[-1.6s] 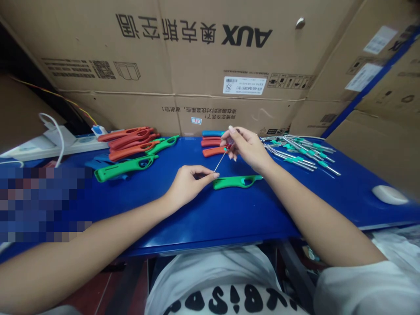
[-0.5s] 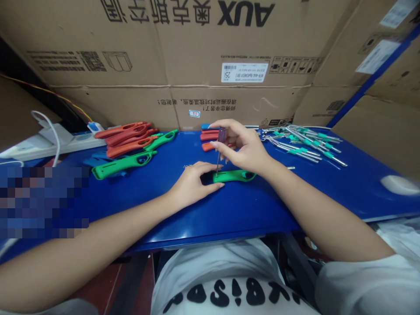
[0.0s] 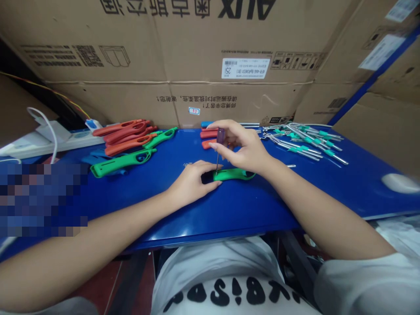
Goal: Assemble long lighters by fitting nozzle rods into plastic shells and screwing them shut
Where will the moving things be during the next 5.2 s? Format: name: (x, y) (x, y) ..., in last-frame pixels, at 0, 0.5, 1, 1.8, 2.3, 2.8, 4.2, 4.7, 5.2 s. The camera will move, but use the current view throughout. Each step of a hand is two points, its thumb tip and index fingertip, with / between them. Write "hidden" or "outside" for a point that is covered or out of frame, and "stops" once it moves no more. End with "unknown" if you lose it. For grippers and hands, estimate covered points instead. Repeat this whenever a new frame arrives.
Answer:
left hand: (220, 182)/(224, 170) (220, 182)/(223, 171) (220, 182)/(220, 174) (220, 172)/(217, 172) (223, 180)/(219, 168) stops

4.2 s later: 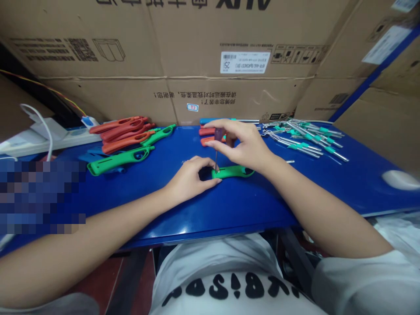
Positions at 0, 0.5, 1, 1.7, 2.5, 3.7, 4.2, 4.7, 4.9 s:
right hand: (209, 143)/(204, 128) (208, 144)/(205, 137) (213, 137)/(201, 122) (212, 140)/(201, 136) (208, 149)/(202, 141) (208, 150)/(205, 143) (213, 141)/(198, 133) (208, 150)/(202, 142) (211, 144)/(198, 138)

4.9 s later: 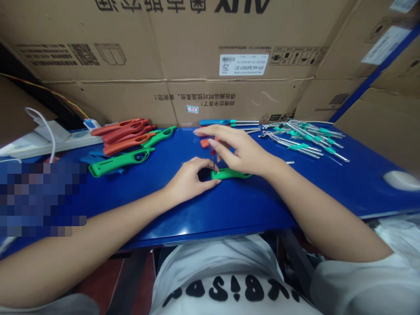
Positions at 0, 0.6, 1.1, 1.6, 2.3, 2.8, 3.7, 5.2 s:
small red-handled screwdriver: (213, 153) (216, 154) (213, 153) (214, 152) (215, 158) (217, 153) (268, 120) hidden
green long lighter: (234, 174) (235, 173) (235, 175) (235, 174) (231, 174) (237, 171) (237, 162) (222, 127)
left hand: (219, 180)/(217, 174) (219, 180)/(217, 173) (218, 180)/(217, 174) (218, 180)/(217, 174) (223, 182)/(218, 174) (219, 181)/(220, 172) (212, 167)/(214, 163) (209, 132)/(206, 125)
right hand: (209, 146)/(197, 139) (208, 150)/(204, 146) (210, 147)/(197, 141) (210, 145)/(199, 141) (207, 153)/(204, 155) (215, 144)/(206, 144) (272, 119)/(271, 122) (270, 142)/(272, 141)

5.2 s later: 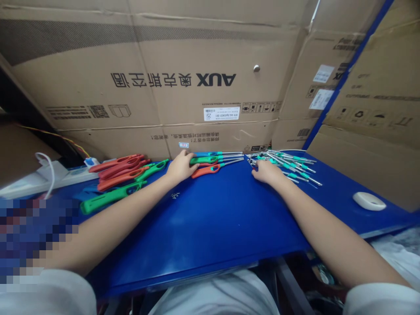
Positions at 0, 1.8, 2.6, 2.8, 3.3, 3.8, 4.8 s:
red lighter shell half: hidden hidden (209, 197) (208, 197) (209, 192) (222, 211) (216, 206)
red lighter shell half: hidden hidden (206, 202) (205, 202) (207, 202) (207, 198) (205, 193)
left hand: (199, 165)/(196, 158) (130, 168)/(124, 163) (201, 205)/(202, 192) (203, 206)/(203, 193) (205, 206)/(201, 193) (207, 203)/(205, 189) (207, 212)/(208, 205)
right hand: (253, 171)/(255, 169) (252, 158)/(252, 154) (223, 201)/(226, 196) (224, 203)/(228, 196) (224, 191)/(230, 191) (229, 204)/(240, 205) (281, 174)/(284, 171)

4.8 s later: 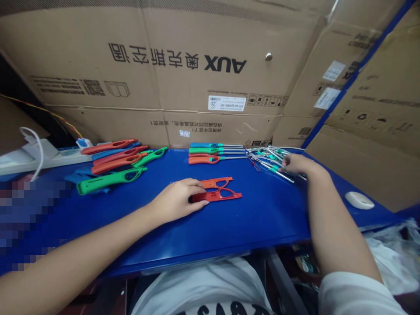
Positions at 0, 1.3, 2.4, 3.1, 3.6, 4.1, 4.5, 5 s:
red lighter shell half: (215, 196) (206, 194) stops
metal nozzle rod with wires: (286, 165) (240, 169) (237, 186) (238, 191) (236, 189) (235, 190) stops
left hand: (206, 202)/(207, 195) (205, 186)/(197, 172) (203, 190)/(209, 187) (202, 192)/(206, 190) stops
right hand: (279, 170)/(283, 167) (232, 173)/(237, 171) (236, 188)/(238, 189) (235, 194)/(235, 195) (234, 190)/(234, 193) (232, 194)/(232, 194) (233, 191)/(233, 196) (237, 190)/(236, 196)

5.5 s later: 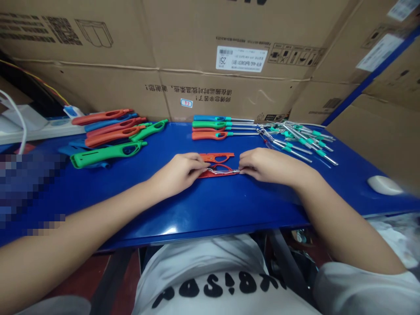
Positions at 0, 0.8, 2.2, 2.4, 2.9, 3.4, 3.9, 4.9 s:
red lighter shell half: (214, 174) (214, 174) (211, 183) (211, 183) (215, 182) stops
metal nozzle rod with wires: (240, 171) (228, 173) (232, 176) (232, 176) (231, 177) (235, 173) (237, 174) (234, 176)
left hand: (206, 169)/(213, 170) (208, 178)/(213, 170) (213, 188)/(220, 181) (213, 186)/(219, 182) (212, 185)/(218, 184) (213, 186)/(218, 188) stops
right hand: (245, 170)/(246, 177) (227, 176)/(230, 173) (230, 182)/(232, 179) (230, 180)/(225, 178) (230, 181)/(225, 181) (229, 177)/(230, 181) (232, 180)/(227, 184) (231, 183)/(224, 186)

